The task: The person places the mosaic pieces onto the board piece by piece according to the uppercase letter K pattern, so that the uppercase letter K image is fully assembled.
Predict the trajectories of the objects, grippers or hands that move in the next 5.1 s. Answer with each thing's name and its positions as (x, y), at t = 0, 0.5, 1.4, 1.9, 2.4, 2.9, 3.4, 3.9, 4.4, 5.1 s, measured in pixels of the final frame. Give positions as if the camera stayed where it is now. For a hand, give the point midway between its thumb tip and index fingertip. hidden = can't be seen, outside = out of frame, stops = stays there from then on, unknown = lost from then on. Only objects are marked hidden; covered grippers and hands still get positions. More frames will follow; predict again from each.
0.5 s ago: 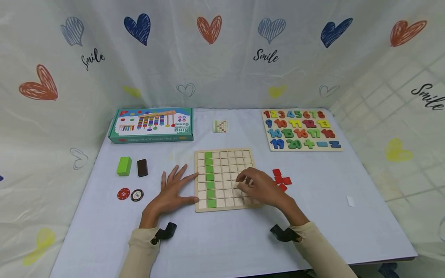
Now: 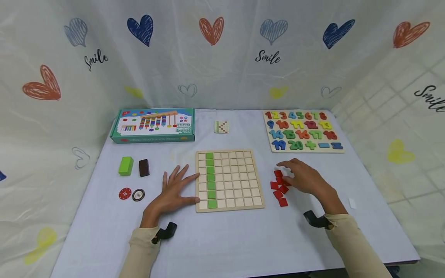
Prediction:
red square mosaic tile: (277, 173) (277, 173) (279, 175) (246, 165) (219, 176) stops
right hand: (286, 174) (285, 176) (287, 177) (253, 166) (226, 176) (225, 178) (228, 176) (259, 174) (282, 182) (281, 185)

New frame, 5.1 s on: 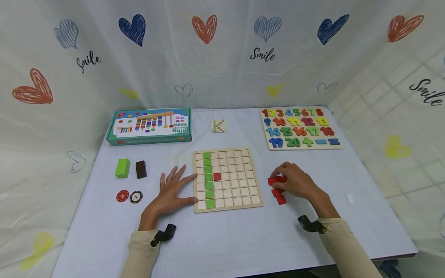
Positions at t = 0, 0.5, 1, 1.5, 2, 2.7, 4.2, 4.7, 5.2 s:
red square mosaic tile: (272, 181) (272, 180) (257, 169) (227, 166) stops
right hand: (279, 183) (279, 180) (263, 169) (233, 167) (230, 168) (231, 168) (286, 183) (289, 182) (287, 178)

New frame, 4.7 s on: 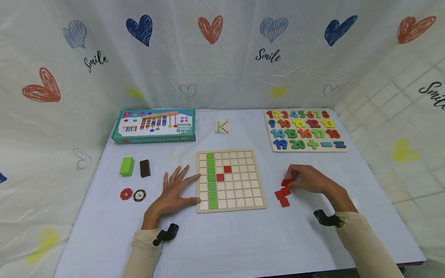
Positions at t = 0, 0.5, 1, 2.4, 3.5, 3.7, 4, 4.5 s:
red square mosaic tile: (285, 182) (283, 181) (258, 162) (234, 161) stops
right hand: (292, 184) (291, 181) (265, 164) (240, 161) (293, 175) (298, 185) (298, 189) (299, 190)

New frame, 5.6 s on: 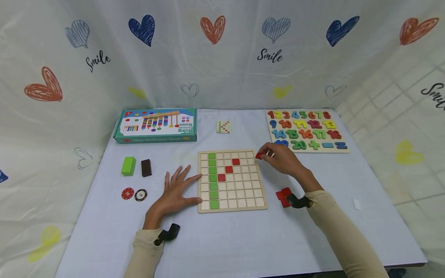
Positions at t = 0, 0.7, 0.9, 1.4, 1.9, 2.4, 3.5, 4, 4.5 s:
red square mosaic tile: (259, 156) (243, 154) stops
red square mosaic tile: (286, 192) (286, 192) (286, 192) (286, 192) (286, 192) (286, 192) (288, 193) (286, 188) (245, 182)
right hand: (266, 157) (250, 153) (249, 153) (249, 153) (264, 159) (285, 186) (294, 196) (292, 189) (252, 183)

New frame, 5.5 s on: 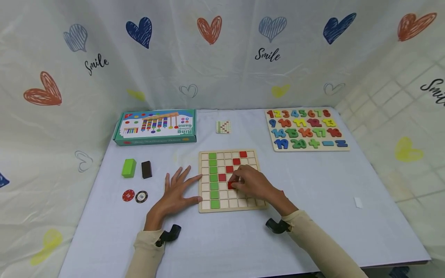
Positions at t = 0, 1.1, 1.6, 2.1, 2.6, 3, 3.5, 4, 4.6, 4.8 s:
red square mosaic tile: (280, 194) (280, 194) (280, 194) (280, 195) (279, 194) (279, 191) (261, 183) (240, 193) stops
right hand: (237, 186) (261, 177) (286, 194) (285, 199) (285, 197) (284, 194) (268, 184) (247, 194) stops

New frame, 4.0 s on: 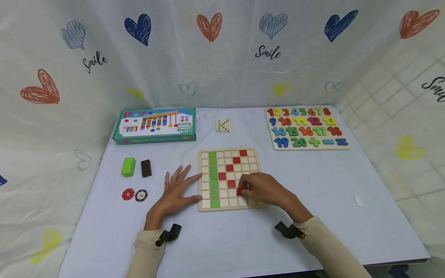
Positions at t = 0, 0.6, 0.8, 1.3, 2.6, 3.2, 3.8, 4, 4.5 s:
red square mosaic tile: hidden hidden hidden hidden (288, 199) (286, 199) (254, 192) (250, 198) (252, 201)
right hand: (247, 193) (248, 194) (248, 195) (256, 187) (292, 203) (291, 200) (261, 193) (256, 198) (258, 200)

